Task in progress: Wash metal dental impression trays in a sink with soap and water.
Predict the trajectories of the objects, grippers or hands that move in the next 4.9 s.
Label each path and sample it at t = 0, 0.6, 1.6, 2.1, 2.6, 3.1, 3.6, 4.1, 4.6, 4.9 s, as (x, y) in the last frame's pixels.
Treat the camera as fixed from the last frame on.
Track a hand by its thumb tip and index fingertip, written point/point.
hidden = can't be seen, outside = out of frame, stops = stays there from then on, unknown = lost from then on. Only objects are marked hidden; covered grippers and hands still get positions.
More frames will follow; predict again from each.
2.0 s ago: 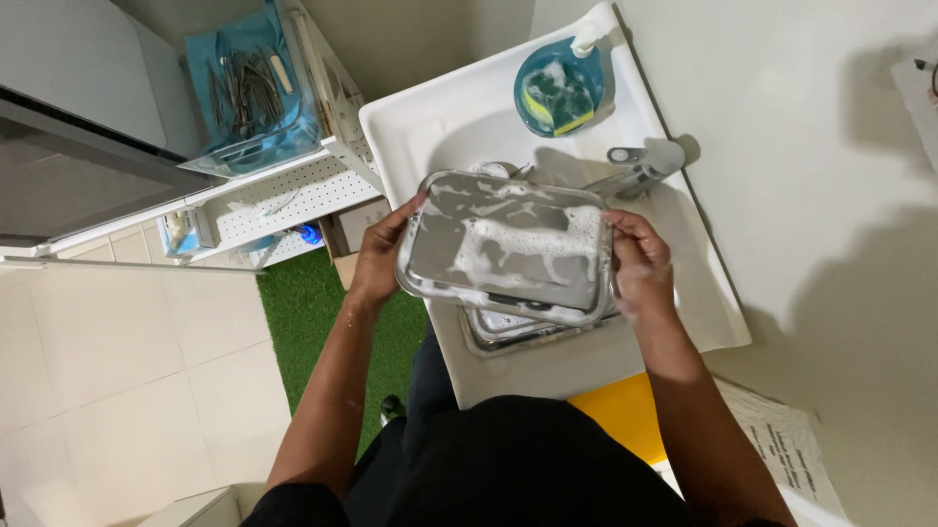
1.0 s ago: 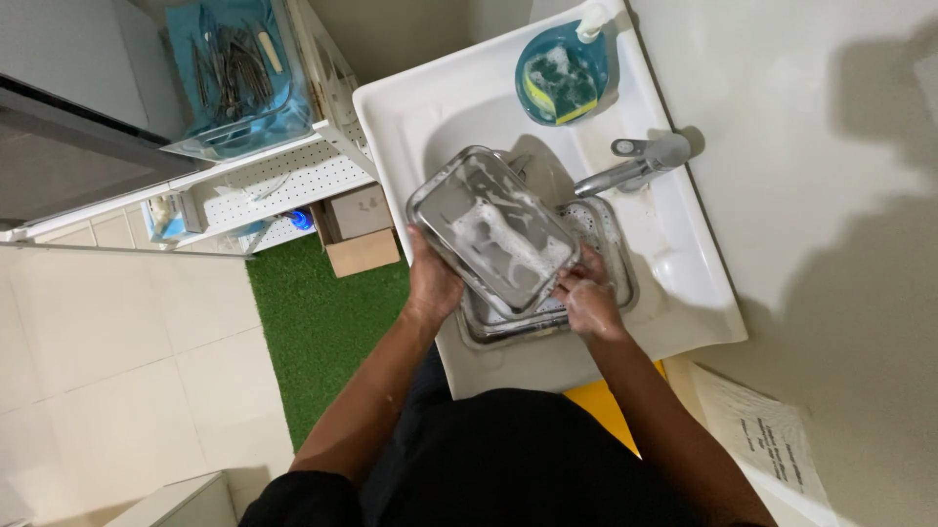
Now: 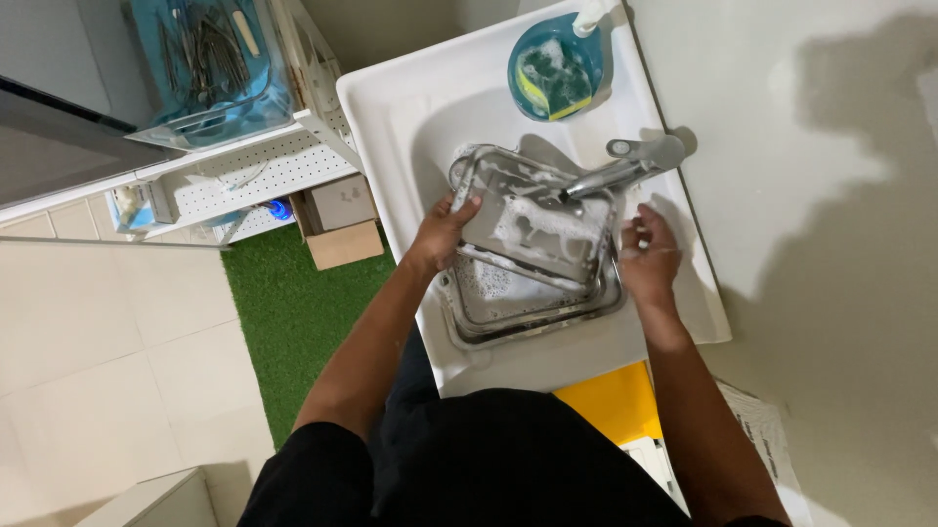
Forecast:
rectangular steel tray: (532, 217) (496, 196) (500, 200) (507, 201) (509, 202) (497, 193) (488, 199) (489, 196) (517, 192) (529, 197)
left hand: (477, 200)/(476, 198) (439, 195)/(439, 196) (443, 200)/(446, 198) (437, 194)/(452, 195) (440, 196)/(454, 199) (429, 192)/(442, 196) (424, 198)/(432, 207) (418, 196)/(432, 201) (440, 179)/(457, 190) (453, 176)/(468, 193)
right hand: (624, 226)/(637, 207) (605, 168)/(612, 135) (604, 158)/(612, 147) (605, 155)/(609, 147) (620, 152)/(624, 134) stops

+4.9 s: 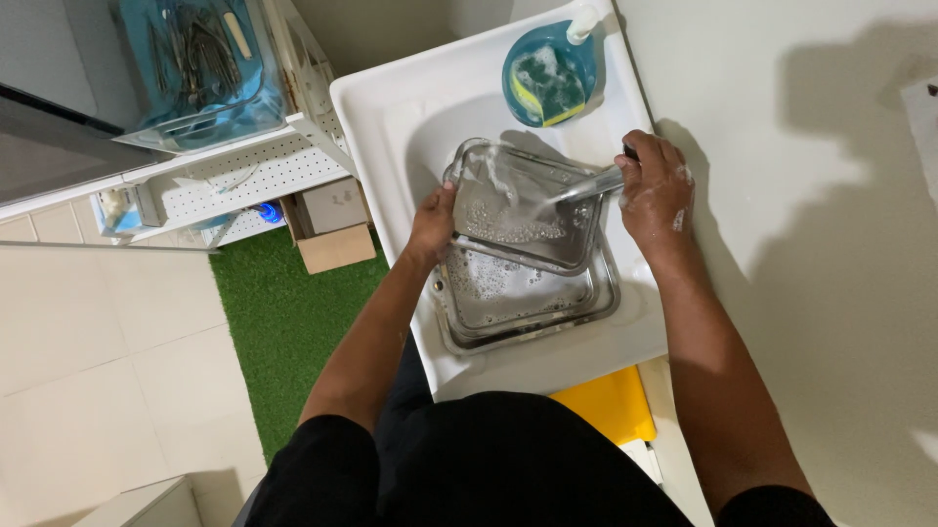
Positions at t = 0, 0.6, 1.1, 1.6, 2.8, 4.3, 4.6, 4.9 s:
rectangular steel tray: (526, 205) (536, 212) (547, 206) (534, 195) (447, 195) (493, 206) (521, 219) (554, 223)
left hand: (451, 183)/(466, 200) (468, 175)/(470, 178) (480, 158)/(495, 167) (470, 151)/(485, 156) (365, 174)/(381, 174) (415, 173)/(430, 177) (455, 169)/(455, 169) (506, 163)/(497, 155)
right hand: (621, 158)/(627, 141) (621, 159)/(627, 141) (627, 162)/(629, 141) (628, 159)/(634, 138) (544, 223)/(548, 198) (563, 230)/(551, 228) (585, 248)/(570, 237) (605, 268)/(594, 257)

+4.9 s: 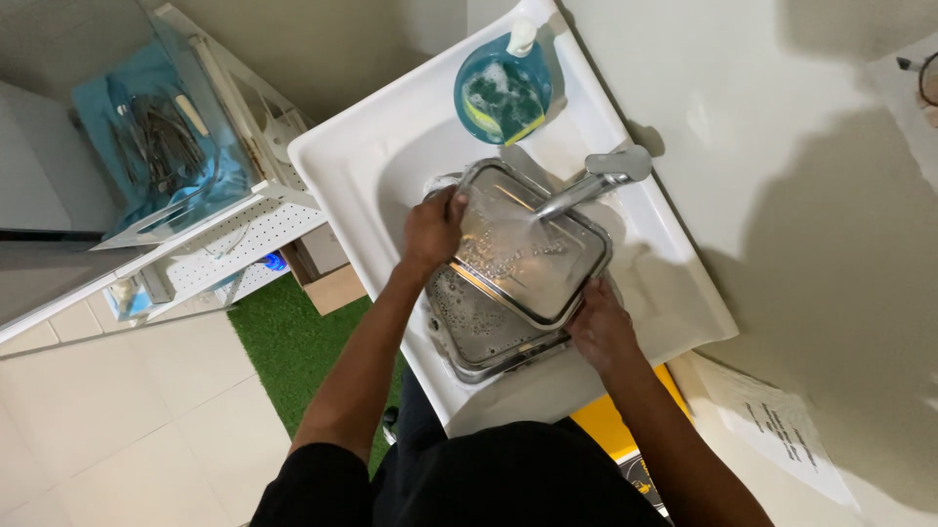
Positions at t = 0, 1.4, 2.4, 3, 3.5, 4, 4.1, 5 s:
rectangular steel tray: (528, 243) (524, 241) (428, 212) (444, 241) (506, 251) (529, 248) (521, 245) (469, 231)
left hand: (464, 194)/(456, 185) (470, 182)/(462, 182) (315, 209)/(323, 187) (371, 216)/(386, 212) (437, 215)/(447, 212) (456, 197)/(468, 203) (445, 198)/(462, 199) (386, 215)/(385, 211)
right hand: (591, 278)/(579, 266) (596, 271)/(582, 260) (530, 218)/(522, 202) (532, 300)/(529, 274) (578, 286)/(586, 271) (591, 296)/(608, 282) (585, 289)/(603, 274) (549, 257)/(557, 235)

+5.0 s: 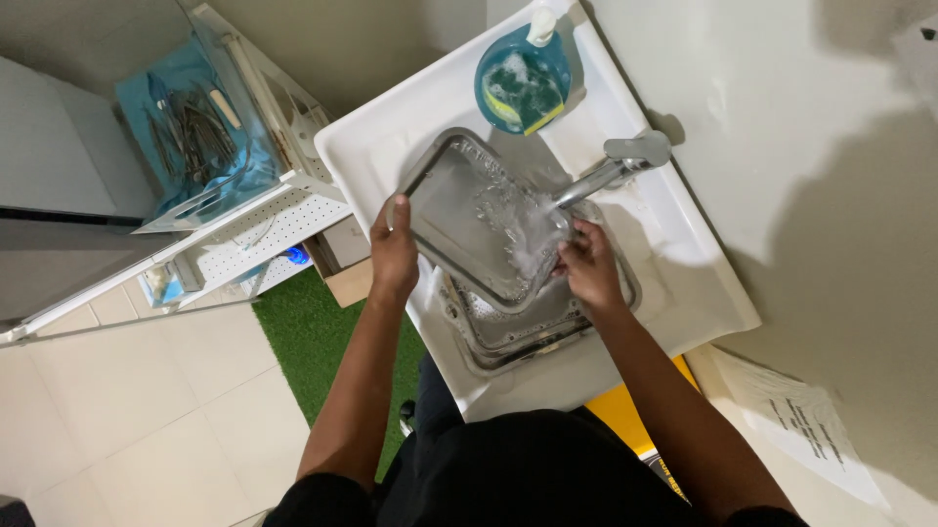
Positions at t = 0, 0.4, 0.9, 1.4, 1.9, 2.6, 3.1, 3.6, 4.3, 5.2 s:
rectangular steel tray: (482, 218) (444, 254) (450, 189) (472, 225) (483, 260) (564, 255) (599, 258) (608, 272) (705, 392) (621, 417)
left hand: (401, 201)/(401, 198) (366, 223)/(369, 219) (327, 227)/(337, 205) (443, 229)/(460, 234) (478, 242)/(488, 253) (477, 240)/(469, 221) (498, 255)/(500, 246) (503, 253)/(506, 243) (574, 358)/(578, 349) (586, 395)/(583, 363)
right hand: (562, 245)/(570, 224) (524, 220)/(508, 235) (554, 206)/(555, 197) (549, 269)/(543, 239) (488, 363)/(489, 331) (678, 310)/(685, 320) (712, 304)/(717, 292) (710, 325)/(712, 312) (772, 439)/(769, 430) (653, 459)/(646, 470)

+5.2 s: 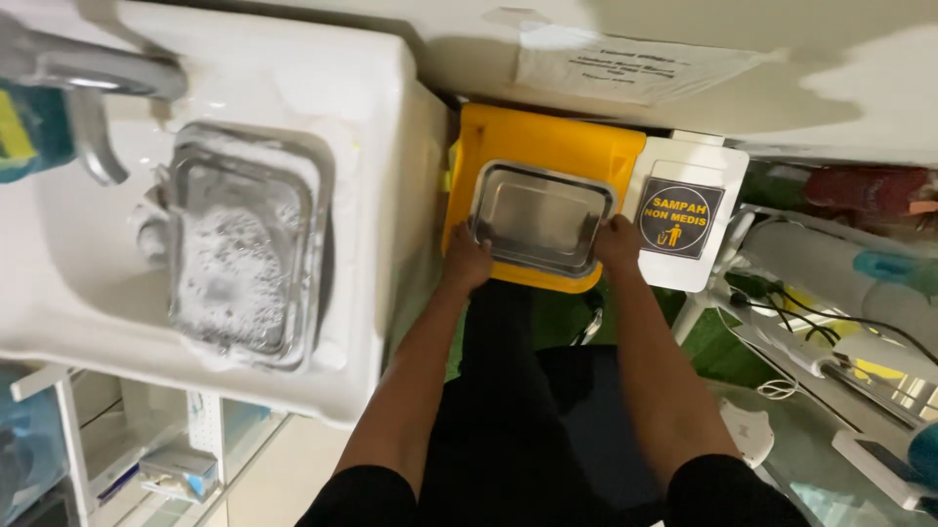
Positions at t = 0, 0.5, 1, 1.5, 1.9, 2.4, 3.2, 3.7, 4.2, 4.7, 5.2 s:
rectangular steel tray: (541, 218) (544, 214) (470, 274) stops
rectangular steel tray: (242, 252) (242, 252) (242, 252) (290, 259) (294, 252) (294, 253) (294, 253) (227, 271) (231, 223) (210, 230) (189, 261)
left hand: (488, 239)/(461, 219) (493, 225)/(469, 201) (402, 256)/(400, 247) (293, 313)/(276, 324) (288, 315)/(274, 324) (286, 321)/(291, 321) (268, 324)/(273, 328) (182, 332)/(166, 332) (185, 269)/(167, 265) (158, 286)/(132, 280) (117, 319)/(99, 313)
right hand: (599, 218)/(606, 232) (603, 213)/(610, 214) (510, 176)/(520, 170) (310, 193)/(303, 175) (328, 175)/(329, 159) (333, 183)/(346, 165) (333, 179)/(342, 156) (292, 203)/(303, 186) (293, 182)/(301, 169) (286, 183)/(297, 173) (271, 194)/(277, 181)

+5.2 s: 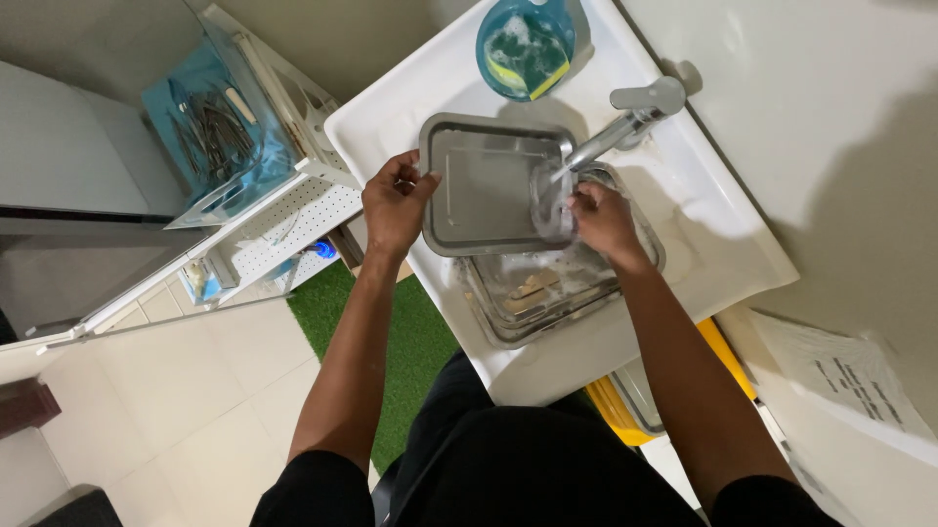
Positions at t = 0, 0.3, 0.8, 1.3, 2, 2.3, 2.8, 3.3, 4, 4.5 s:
rectangular steel tray: (497, 186) (494, 195) (526, 215) (545, 209) (517, 188) (506, 187) (499, 205) (495, 201) (518, 213) (550, 208)
left hand: (435, 176)/(422, 157) (422, 174)/(406, 161) (453, 191)/(449, 179) (473, 177)/(467, 164) (435, 170)/(434, 153) (427, 170)/(427, 155) (421, 180)/(422, 172) (416, 181)/(418, 174) (439, 184)/(441, 171) (471, 173)/(477, 163)
right hand: (569, 198)/(574, 192) (573, 208)/(581, 201) (594, 235)/(596, 232) (609, 242)/(613, 240) (587, 217)/(593, 211) (582, 213)/(586, 208) (579, 222)/(580, 216) (576, 218)/(577, 207) (594, 240)/(598, 233) (616, 241)/(624, 235)

